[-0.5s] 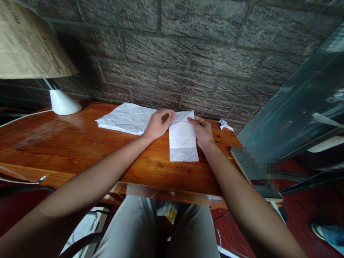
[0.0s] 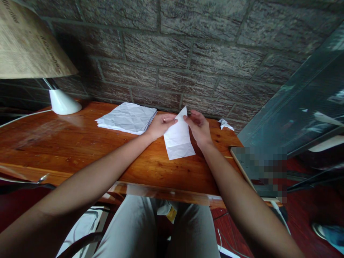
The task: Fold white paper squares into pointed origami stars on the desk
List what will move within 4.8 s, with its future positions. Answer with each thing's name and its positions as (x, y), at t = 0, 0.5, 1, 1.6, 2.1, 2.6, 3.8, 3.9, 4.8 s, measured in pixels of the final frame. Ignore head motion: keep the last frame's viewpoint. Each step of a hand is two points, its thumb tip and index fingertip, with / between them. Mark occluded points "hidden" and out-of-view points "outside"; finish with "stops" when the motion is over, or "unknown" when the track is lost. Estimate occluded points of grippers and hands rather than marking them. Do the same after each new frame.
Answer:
folded white paper: (178, 138) (177, 136) (173, 147) (184, 131) (168, 130) (176, 142) (174, 150) (173, 150) (168, 153)
left hand: (181, 121)/(180, 118) (181, 119)/(178, 123) (177, 116)/(174, 116) (179, 117)/(178, 110) (171, 103)/(184, 109) (179, 116)/(181, 121) (181, 116)/(175, 124) (181, 116)/(175, 124) (178, 113)/(179, 114)
right hand: (183, 116)/(188, 112) (179, 120)/(180, 123) (172, 132)/(172, 132) (183, 118)/(186, 113) (168, 124)/(171, 118) (180, 123)/(178, 125) (175, 130)/(181, 134) (175, 130)/(180, 133) (172, 131)/(179, 138)

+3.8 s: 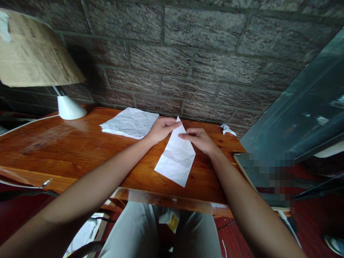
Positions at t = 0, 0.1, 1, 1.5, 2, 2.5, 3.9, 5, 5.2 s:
folded white paper: (177, 156) (177, 155) (171, 159) (171, 155) (167, 158) (167, 158) (166, 160) (168, 161) (173, 155)
left hand: (184, 122)/(178, 130) (184, 122)/(178, 130) (181, 119)/(181, 120) (182, 119)/(184, 121) (188, 129)/(186, 135) (187, 130)/(186, 137) (187, 132)/(183, 139) (190, 131)/(183, 139) (190, 132)/(182, 140)
right hand: (178, 136)/(184, 139) (178, 135)/(182, 139) (175, 136)/(182, 143) (178, 132)/(180, 139) (185, 126)/(184, 125) (184, 129)/(184, 127) (188, 123)/(187, 125) (187, 127)/(185, 128) (189, 123)/(189, 125)

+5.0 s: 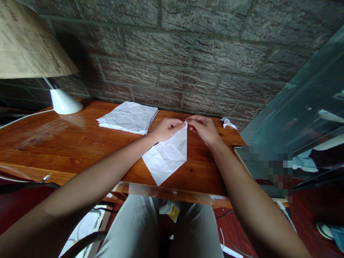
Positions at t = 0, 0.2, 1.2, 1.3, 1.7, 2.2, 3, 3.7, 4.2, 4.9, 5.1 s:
folded white paper: (167, 155) (173, 149) (177, 141) (177, 141) (176, 137) (172, 130) (172, 131) (175, 126) (177, 129) (178, 127) (180, 129)
left hand: (190, 124)/(182, 133) (190, 125)/(181, 133) (184, 121)/(179, 128) (184, 121)/(180, 128) (183, 122)/(182, 124) (176, 112)/(175, 115) (179, 118)/(177, 119) (179, 116)/(178, 119) (178, 118)/(176, 117) (179, 122)/(176, 115) (177, 118)/(173, 111)
right hand: (186, 120)/(185, 122) (189, 116)/(189, 118) (182, 123)/(186, 130) (182, 123)/(187, 130) (182, 121)/(186, 130) (180, 129)/(183, 132) (179, 127)/(181, 130) (182, 125)/(183, 127) (184, 124)/(185, 126) (183, 122)/(184, 122) (183, 122)/(184, 119)

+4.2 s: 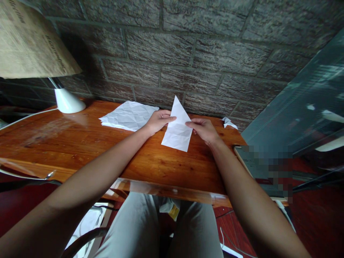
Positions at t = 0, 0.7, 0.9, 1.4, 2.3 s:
folded white paper: (177, 128) (179, 126) (181, 128) (185, 127) (183, 130)
left hand: (179, 117)/(176, 116) (180, 122)/(177, 114) (178, 117)/(174, 110) (176, 114)/(173, 111) (170, 104)/(167, 110)
right hand: (184, 123)/(186, 125) (184, 121)/(185, 121) (184, 121)/(185, 118) (188, 115)/(189, 114) (187, 117)/(188, 119)

